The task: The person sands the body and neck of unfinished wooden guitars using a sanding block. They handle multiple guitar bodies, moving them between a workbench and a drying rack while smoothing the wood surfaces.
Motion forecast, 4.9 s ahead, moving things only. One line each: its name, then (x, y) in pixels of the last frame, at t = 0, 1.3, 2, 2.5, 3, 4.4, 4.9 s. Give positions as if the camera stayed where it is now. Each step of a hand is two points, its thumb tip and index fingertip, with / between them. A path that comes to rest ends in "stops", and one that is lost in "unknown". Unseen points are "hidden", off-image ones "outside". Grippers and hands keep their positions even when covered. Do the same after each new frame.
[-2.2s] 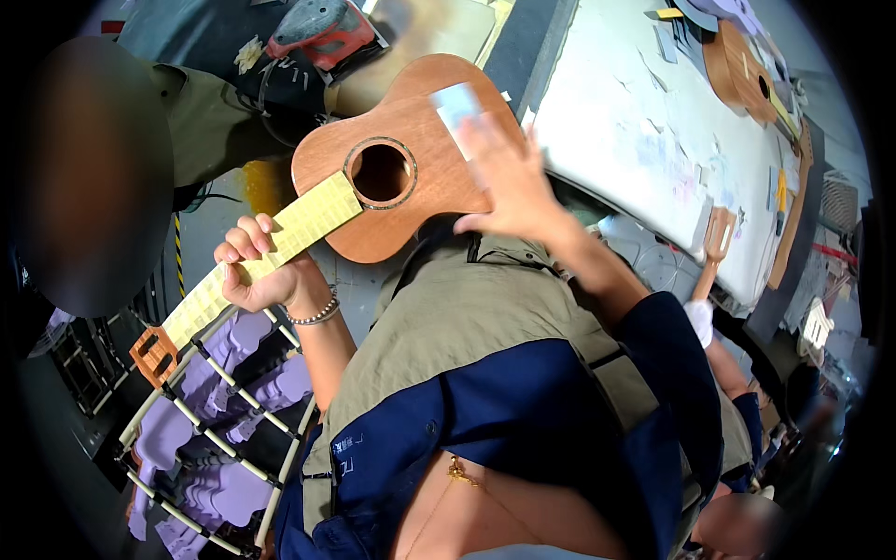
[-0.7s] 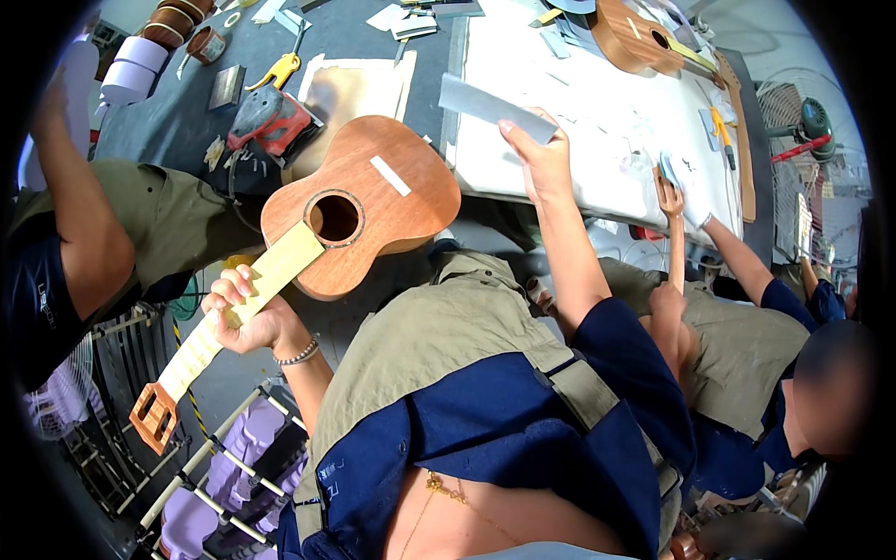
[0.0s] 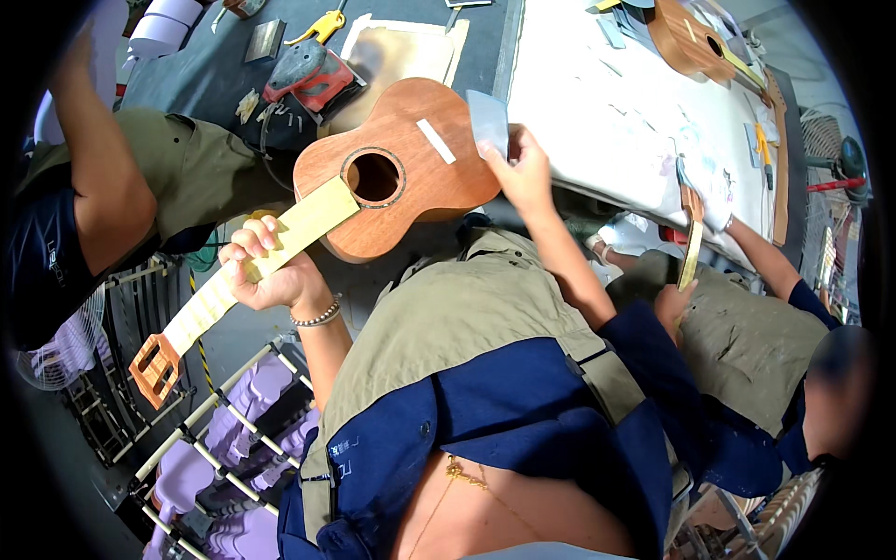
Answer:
wooden ukulele with taped fretboard: (381, 196) (382, 198) (378, 196) (371, 187) (332, 163) (395, 102) (401, 108)
light blue sanding block: (489, 123) (455, 116) (447, 171) (420, 223) (386, 225) (568, 107) (454, 100)
left hand: (235, 264)/(249, 261) (225, 268)/(238, 256) (225, 258)/(241, 249) (217, 232)/(230, 226) (228, 262)/(239, 250) (171, 222)/(249, 116) (241, 164)/(307, 93)
right hand: (489, 143)/(502, 128) (447, 166)/(442, 120) (420, 240)/(425, 172) (455, 236)/(414, 232) (404, 194)/(369, 231) (564, 124)/(570, 86) (480, 189)/(462, 110)

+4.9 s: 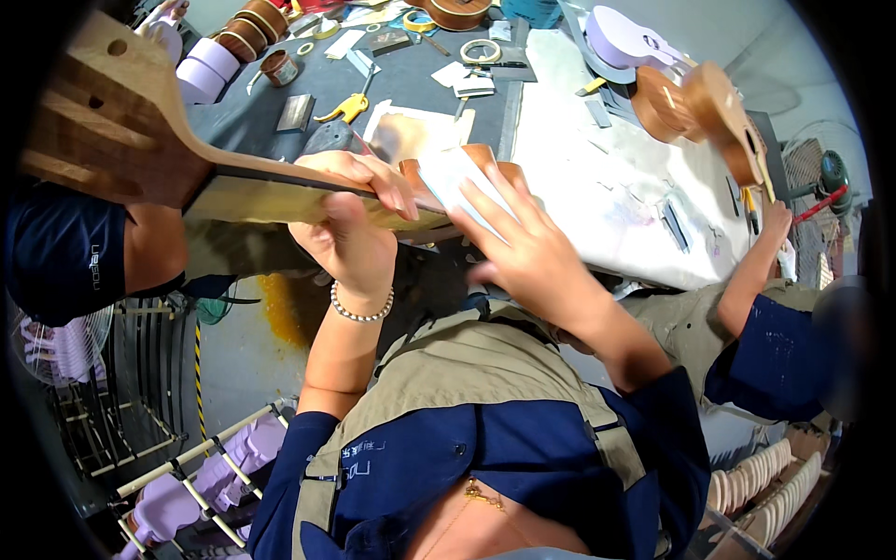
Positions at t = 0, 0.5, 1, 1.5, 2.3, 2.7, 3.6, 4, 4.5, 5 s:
wooden ukulele with taped fretboard: (424, 189) (421, 174) (410, 183) (394, 180) (424, 180) (404, 206) (399, 199) (396, 203) (401, 194) (397, 194)
light blue sanding block: (459, 185) (486, 160) (442, 157) (420, 144) (523, 166) (506, 174) (507, 143) (426, 160) (457, 151) (454, 144)
left hand: (321, 210)/(361, 171) (261, 255)/(309, 211) (332, 189)/(320, 206) (319, 186)/(311, 210) (342, 196)/(330, 218) (282, 254)/(287, 272) (270, 250)/(280, 270) (290, 236)/(295, 259) (293, 229)/(295, 254) (273, 225)/(283, 254)
right hand: (479, 258)/(465, 193) (463, 215)/(475, 140) (457, 226)/(440, 144) (449, 212)/(409, 165) (507, 217)/(520, 153) (493, 223)/(499, 154) (480, 192)/(484, 125) (444, 248)/(411, 181) (472, 206)/(437, 172) (473, 206)/(433, 165)

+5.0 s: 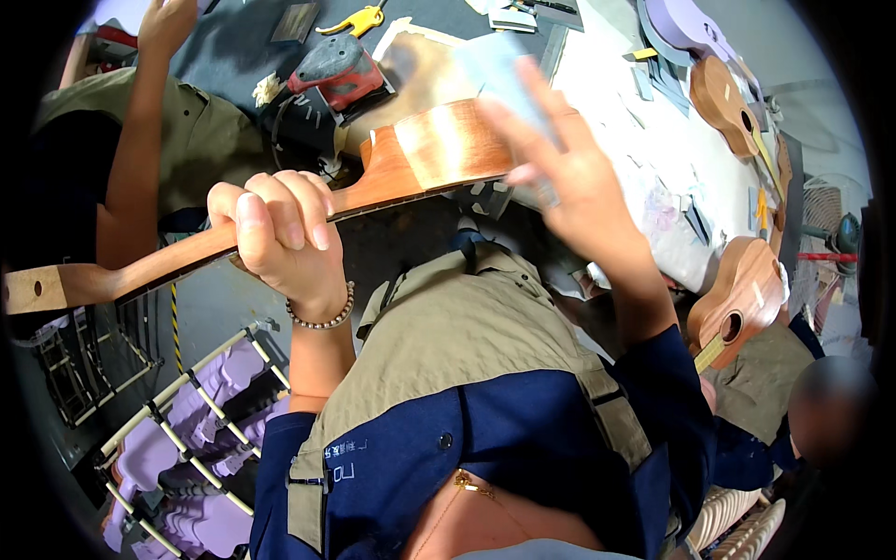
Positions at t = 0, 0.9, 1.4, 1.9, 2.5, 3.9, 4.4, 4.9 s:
wooden ukulele with taped fretboard: (427, 151) (372, 186) (363, 215) (380, 161) (360, 185) (353, 155) (418, 60) (412, 70)
light blue sanding block: (507, 91) (504, 117) (474, 121) (456, 105) (424, 78) (510, 100) (447, 14) (468, 39)
left hand: (245, 188)/(259, 225) (234, 256)/(253, 254) (287, 248)/(297, 248) (283, 209)/(294, 211) (280, 219)/(296, 204) (229, 175)/(233, 194) (382, 4)/(360, 2) (324, 36)/(320, 29)
right hand: (512, 171)/(476, 115) (476, 181)/(486, 111) (520, 133)/(482, 118) (551, 94)/(513, 82) (425, 175)/(423, 94) (525, 95)/(479, 82) (428, 137)/(462, 24) (436, 128)/(466, 26)

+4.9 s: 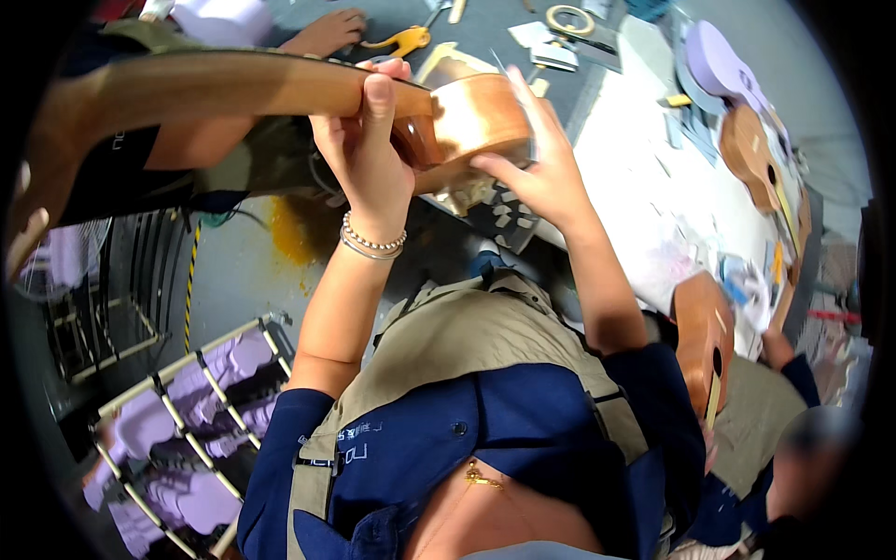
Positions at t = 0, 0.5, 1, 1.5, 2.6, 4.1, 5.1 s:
wooden ukulele with taped fretboard: (455, 119) (456, 121) (467, 139) (413, 156) (382, 211) (416, 195) (422, 194)
light blue sanding block: (510, 87) (552, 121) (534, 109) (487, 123) (510, 131) (444, 124) (550, 173)
left hand: (376, 77)/(371, 65) (404, 68)/(387, 66) (403, 103)/(394, 85) (318, 139)/(317, 141) (273, 262)/(284, 257) (346, 232)/(343, 219) (339, 225)/(339, 222)
right hand: (470, 169)/(509, 73) (515, 170)/(554, 94) (484, 195)/(532, 103) (488, 171)/(495, 100) (517, 139)/(495, 130) (473, 136)/(466, 98) (527, 212)/(539, 171)

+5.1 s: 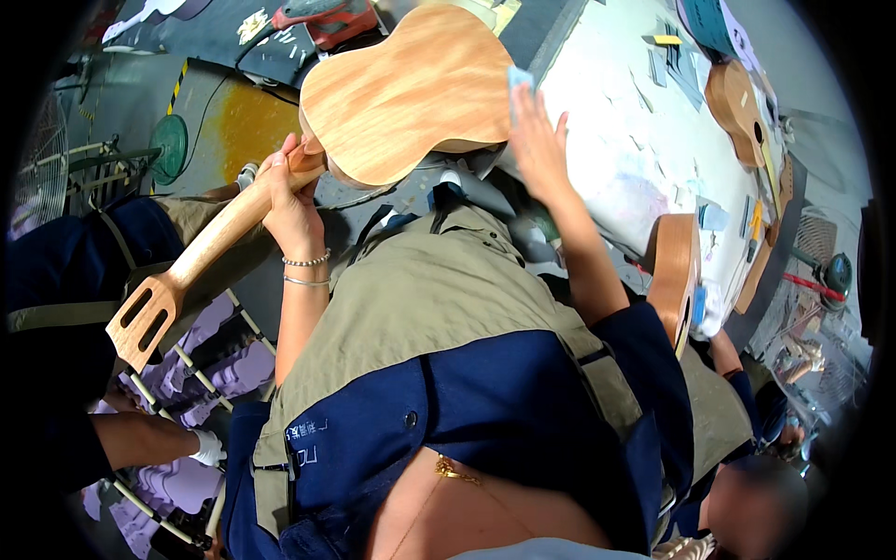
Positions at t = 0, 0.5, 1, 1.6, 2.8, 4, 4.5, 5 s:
wooden ukulele with taped fretboard: (371, 115) (373, 110) (372, 110) (398, 86) (459, 82) (503, 81) (507, 82) (497, 73)
light blue sanding block: (519, 92) (444, 87) (481, 37) (361, 108) (640, 146) (542, 100) (534, 105) (628, 109)
left hand: (277, 156)/(278, 153) (272, 152)/(270, 148) (279, 150)/(278, 143) (278, 152)/(277, 145) (571, 117)/(583, 99) (468, 83)/(491, 47) (472, 90)/(494, 51) (467, 87)/(491, 33)
right hand: (492, 134)/(508, 90) (449, 137)/(459, 82) (447, 92)/(449, 41) (392, 167)/(398, 100) (626, 163)/(644, 146) (518, 146)/(531, 99) (522, 137)/(544, 95) (576, 140)/(602, 109)

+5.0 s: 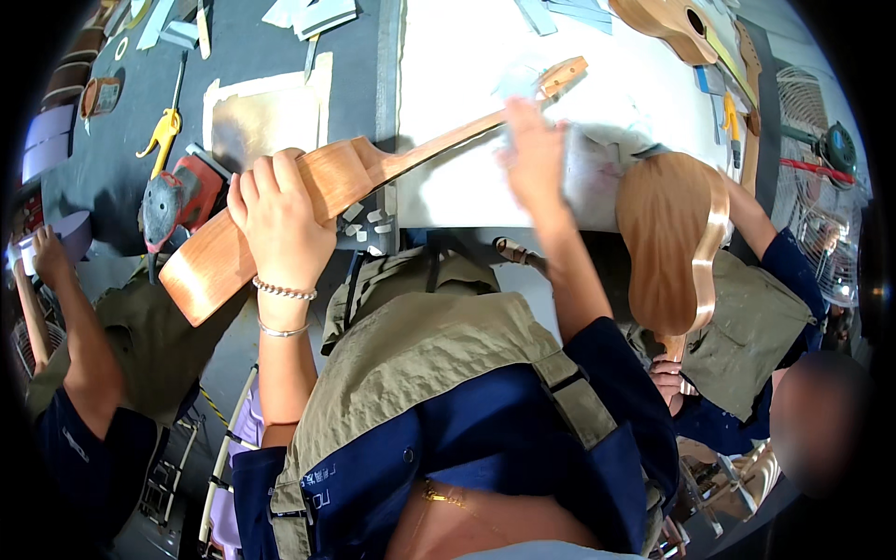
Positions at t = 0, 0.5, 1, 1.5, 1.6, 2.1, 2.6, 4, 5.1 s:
wooden ukulele with taped fretboard: (333, 179) (329, 167) (344, 172) (358, 200) (356, 201) (357, 204) (365, 199) (367, 122) (390, 144)
light blue sanding block: (518, 95) (556, 71) (616, 65) (538, 77) (594, 59) (481, 115) (495, 103) (553, 62) (619, 97)
left hand: (318, 208)/(297, 151) (311, 201)/(290, 144) (322, 194)/(313, 152) (363, 225)/(375, 184) (365, 224)/(376, 184) (373, 219)/(381, 179) (370, 204)/(337, 143) (375, 139)/(354, 67) (382, 178)/(368, 114)
right hand: (473, 163)/(485, 114) (548, 104)/(558, 72) (596, 67)/(619, 47) (518, 115)/(532, 78) (551, 85)/(564, 56) (459, 159)/(455, 116) (487, 142)/(495, 102) (501, 99)/(529, 58) (577, 106)/(597, 83)

